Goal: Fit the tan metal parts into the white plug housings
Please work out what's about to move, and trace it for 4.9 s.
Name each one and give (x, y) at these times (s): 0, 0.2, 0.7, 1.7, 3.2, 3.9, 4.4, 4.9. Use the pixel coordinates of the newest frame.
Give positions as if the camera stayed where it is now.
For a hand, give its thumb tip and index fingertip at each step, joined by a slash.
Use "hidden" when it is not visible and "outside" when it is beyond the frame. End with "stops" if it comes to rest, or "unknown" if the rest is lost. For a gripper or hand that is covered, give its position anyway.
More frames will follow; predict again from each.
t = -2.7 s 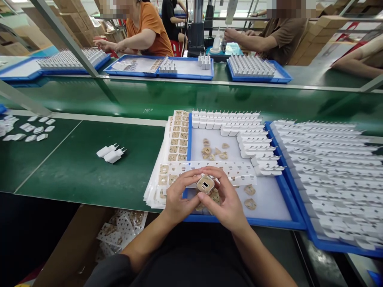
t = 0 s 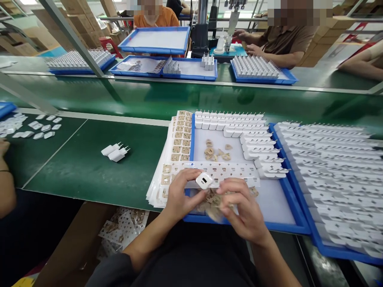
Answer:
white USB plug housing: (204, 181) (177, 166) (119, 158) (115, 158) stops
white USB plug housing: (265, 173) (265, 173) (265, 173) (265, 173) (263, 178) (212, 180) (203, 182) (203, 184)
tan square faceplate piece: (167, 169) (167, 169) (167, 169) (164, 172) (275, 151) (227, 168) (212, 186) (208, 186)
left hand: (204, 188)/(201, 175) (180, 172)/(175, 159) (123, 163)/(117, 157) (170, 174)/(169, 171) (170, 166)/(161, 154) (210, 189)/(205, 175) (203, 190)/(203, 172) (204, 191)/(204, 174)
right hand: (222, 201)/(220, 203) (234, 193)/(232, 192) (236, 186)/(235, 187) (194, 160)/(190, 159) (277, 155)/(277, 155) (232, 166)/(231, 168) (220, 181)/(219, 181) (215, 181)/(215, 181)

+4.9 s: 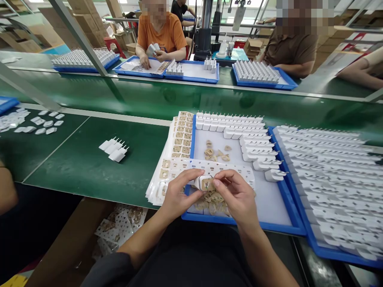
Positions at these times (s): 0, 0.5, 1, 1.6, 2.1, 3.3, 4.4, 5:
left hand: (204, 189)/(204, 172) (203, 189)/(204, 172) (202, 189)/(204, 172) (201, 188)/(203, 172) (200, 186)/(203, 172) (205, 191)/(203, 181) (204, 192)/(199, 177) (206, 191)/(203, 179)
right hand: (215, 180)/(215, 180) (215, 180)/(215, 180) (214, 179)/(214, 179) (211, 178)/(212, 179) (207, 178)/(210, 175) (209, 181)/(204, 178) (205, 187)/(201, 174) (213, 179)/(210, 179)

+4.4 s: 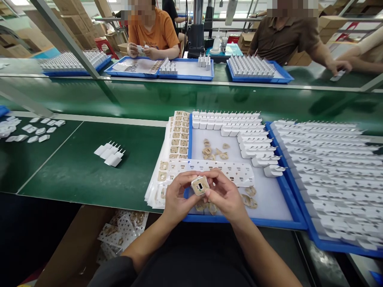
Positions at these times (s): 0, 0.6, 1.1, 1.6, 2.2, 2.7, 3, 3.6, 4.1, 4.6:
white USB plug housing: (200, 185) (202, 187) (199, 178) (143, 156) (118, 158) stops
white USB plug housing: (274, 171) (274, 171) (274, 171) (274, 171) (274, 171) (274, 171) (274, 171) (274, 171) (269, 172) (266, 184)
tan square faceplate piece: hidden hidden hidden (165, 165) (165, 165) (165, 165) (166, 168) (167, 168) (217, 159) (281, 147)
white perforated backing strip: (207, 167) (207, 167) (207, 167) (207, 167) (200, 173) (211, 174) (209, 174) (210, 174) (204, 174) (212, 176)
left hand: (203, 192)/(196, 179) (205, 192)/(201, 180) (200, 184)/(197, 173) (146, 162)/(141, 155) (136, 160)/(135, 157) (164, 166)/(163, 162) (170, 169)/(169, 165) (166, 160)/(164, 167) (162, 159)/(161, 164) (183, 175)/(180, 170)
right hand: (203, 188)/(198, 175) (211, 180)/(207, 180) (210, 202)/(205, 203) (227, 194)/(224, 194) (200, 169)/(197, 162) (184, 161)/(178, 159) (170, 163)/(166, 164) (172, 169)/(170, 171) (271, 154)/(271, 154) (288, 147)/(287, 156)

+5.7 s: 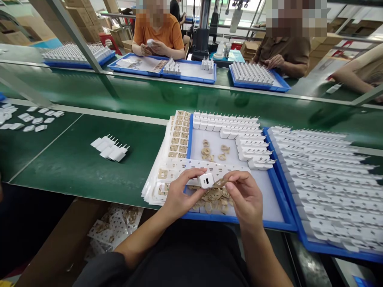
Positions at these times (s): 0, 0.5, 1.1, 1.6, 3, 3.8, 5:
tan square faceplate piece: (220, 183) (212, 187) (212, 188) (210, 186) (207, 184) (205, 187) (206, 189)
left hand: (203, 188)/(204, 174) (203, 192)/(208, 176) (204, 192)/(210, 177) (204, 192)/(210, 177) (203, 190)/(205, 176) (203, 189)/(203, 182) (205, 195)/(202, 184)
right hand: (226, 182)/(228, 182) (219, 183)/(219, 183) (218, 183)/(218, 184) (217, 183)/(218, 183) (205, 190)/(207, 176) (206, 183)/(205, 178) (215, 184)/(207, 181)

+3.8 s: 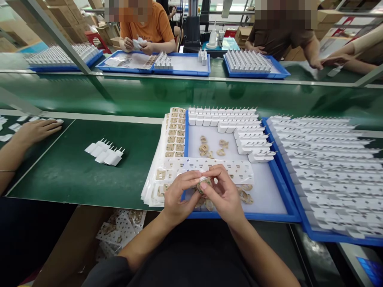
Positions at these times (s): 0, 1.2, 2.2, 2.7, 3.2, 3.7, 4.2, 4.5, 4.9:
white USB plug housing: (203, 183) (204, 187) (205, 188) (203, 181) (144, 157) (118, 159) stops
left hand: (201, 188)/(201, 182) (203, 194)/(199, 184) (204, 195)/(202, 184) (202, 190)/(198, 177) (146, 164)/(140, 156) (124, 162)/(116, 159) (156, 164)/(157, 169) (155, 167)/(157, 170) (156, 169)/(157, 174)
right hand: (203, 182)/(202, 177) (212, 183)/(204, 180) (212, 184)/(207, 181) (212, 198)/(209, 201) (229, 188)/(228, 186) (223, 173)/(220, 171) (168, 174)/(161, 169) (167, 174)/(159, 169) (162, 174)/(157, 171)

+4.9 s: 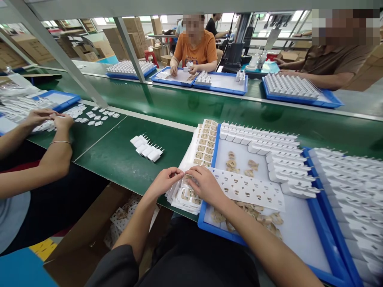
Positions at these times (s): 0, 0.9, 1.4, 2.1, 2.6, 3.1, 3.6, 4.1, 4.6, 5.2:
white USB plug housing: (287, 189) (287, 189) (287, 189) (279, 185) (275, 187) (247, 205) (230, 190) (233, 195) stops
tan square faceplate piece: (188, 180) (189, 179) (272, 156) (270, 151) (272, 161) (256, 175) (245, 192) (233, 198) stops
left hand: (184, 173)/(183, 178) (185, 173)/(183, 177) (182, 173)/(180, 175) (183, 170)/(180, 170) (187, 172)/(185, 171) (248, 217)/(239, 195) (226, 199)/(224, 181) (227, 202)/(227, 187) stops
right hand: (189, 180)/(185, 175) (192, 175)/(190, 178) (269, 157)/(266, 157) (270, 152)/(268, 151) (278, 161)/(276, 161) (263, 173)/(261, 179) (255, 193)/(253, 195) (242, 198)/(245, 192) stops

